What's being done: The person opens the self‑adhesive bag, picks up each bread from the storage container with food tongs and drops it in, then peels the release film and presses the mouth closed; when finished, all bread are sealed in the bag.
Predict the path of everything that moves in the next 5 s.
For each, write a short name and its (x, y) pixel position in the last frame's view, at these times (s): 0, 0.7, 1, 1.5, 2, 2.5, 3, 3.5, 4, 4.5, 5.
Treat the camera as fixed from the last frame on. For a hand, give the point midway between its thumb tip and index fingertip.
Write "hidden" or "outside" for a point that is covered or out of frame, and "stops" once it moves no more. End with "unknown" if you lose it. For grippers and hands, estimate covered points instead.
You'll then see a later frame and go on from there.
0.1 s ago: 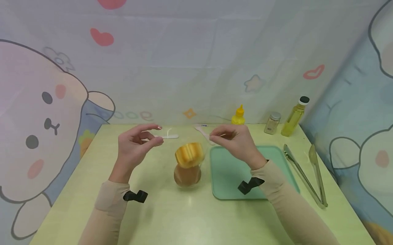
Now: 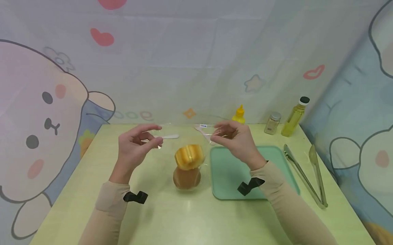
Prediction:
clear self-adhesive bag with two breads: (188, 162) (186, 160) (186, 159) (192, 162) (194, 164) (194, 165) (195, 163) (194, 162) (196, 160) stops
thin clear release film strip: hidden hidden hidden hidden hidden hidden hidden (195, 134) (187, 131) (176, 132) (168, 136)
left hand: (161, 133) (159, 136) (157, 133) (192, 136) (205, 133) (199, 134) (196, 130) (184, 124) (174, 127) (165, 129) (156, 134)
right hand: (210, 132) (207, 135) (205, 134) (204, 134) (202, 134) (201, 136) (199, 135) (201, 134) (208, 131) (209, 131) (211, 130)

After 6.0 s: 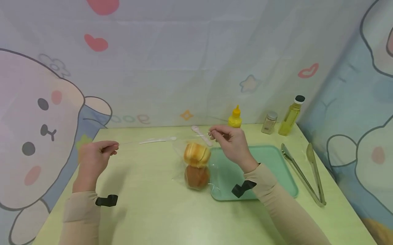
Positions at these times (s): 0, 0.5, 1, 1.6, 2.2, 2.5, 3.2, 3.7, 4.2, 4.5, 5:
clear self-adhesive bag with two breads: (197, 163) (197, 163) (197, 164) (197, 164) (191, 162) (189, 162) (189, 162) (189, 162) (192, 166) stops
thin clear release film strip: (139, 143) (129, 152) (133, 162) stops
left hand: (122, 144) (119, 152) (132, 156) (163, 134) (167, 137) (167, 137) (161, 134) (160, 137) (162, 141) (161, 141) (165, 146)
right hand: (208, 131) (207, 132) (206, 133) (205, 133) (212, 130) (207, 134) (209, 132) (210, 133) (214, 138) (216, 141) (213, 144)

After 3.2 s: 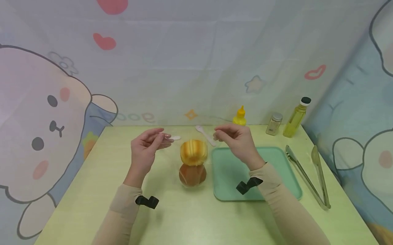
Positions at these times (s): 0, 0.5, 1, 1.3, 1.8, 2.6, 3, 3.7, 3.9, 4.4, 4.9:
clear self-adhesive bag with two breads: (193, 161) (193, 161) (195, 165) (196, 165) (194, 166) (197, 168) (198, 170) (195, 171) (195, 172) (190, 172) (189, 173)
left hand: (166, 133) (165, 136) (166, 140) (165, 140) (169, 144) (179, 145) (182, 148) (176, 148) (173, 148) (167, 144) (166, 140)
right hand: (213, 131) (215, 133) (219, 138) (221, 141) (217, 144) (209, 142) (190, 153) (206, 152) (210, 152) (212, 146) (206, 143)

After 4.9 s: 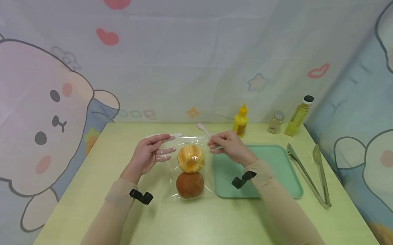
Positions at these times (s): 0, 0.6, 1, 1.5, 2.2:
right hand: (208, 140) (203, 147) (206, 148) (230, 145) (231, 146)

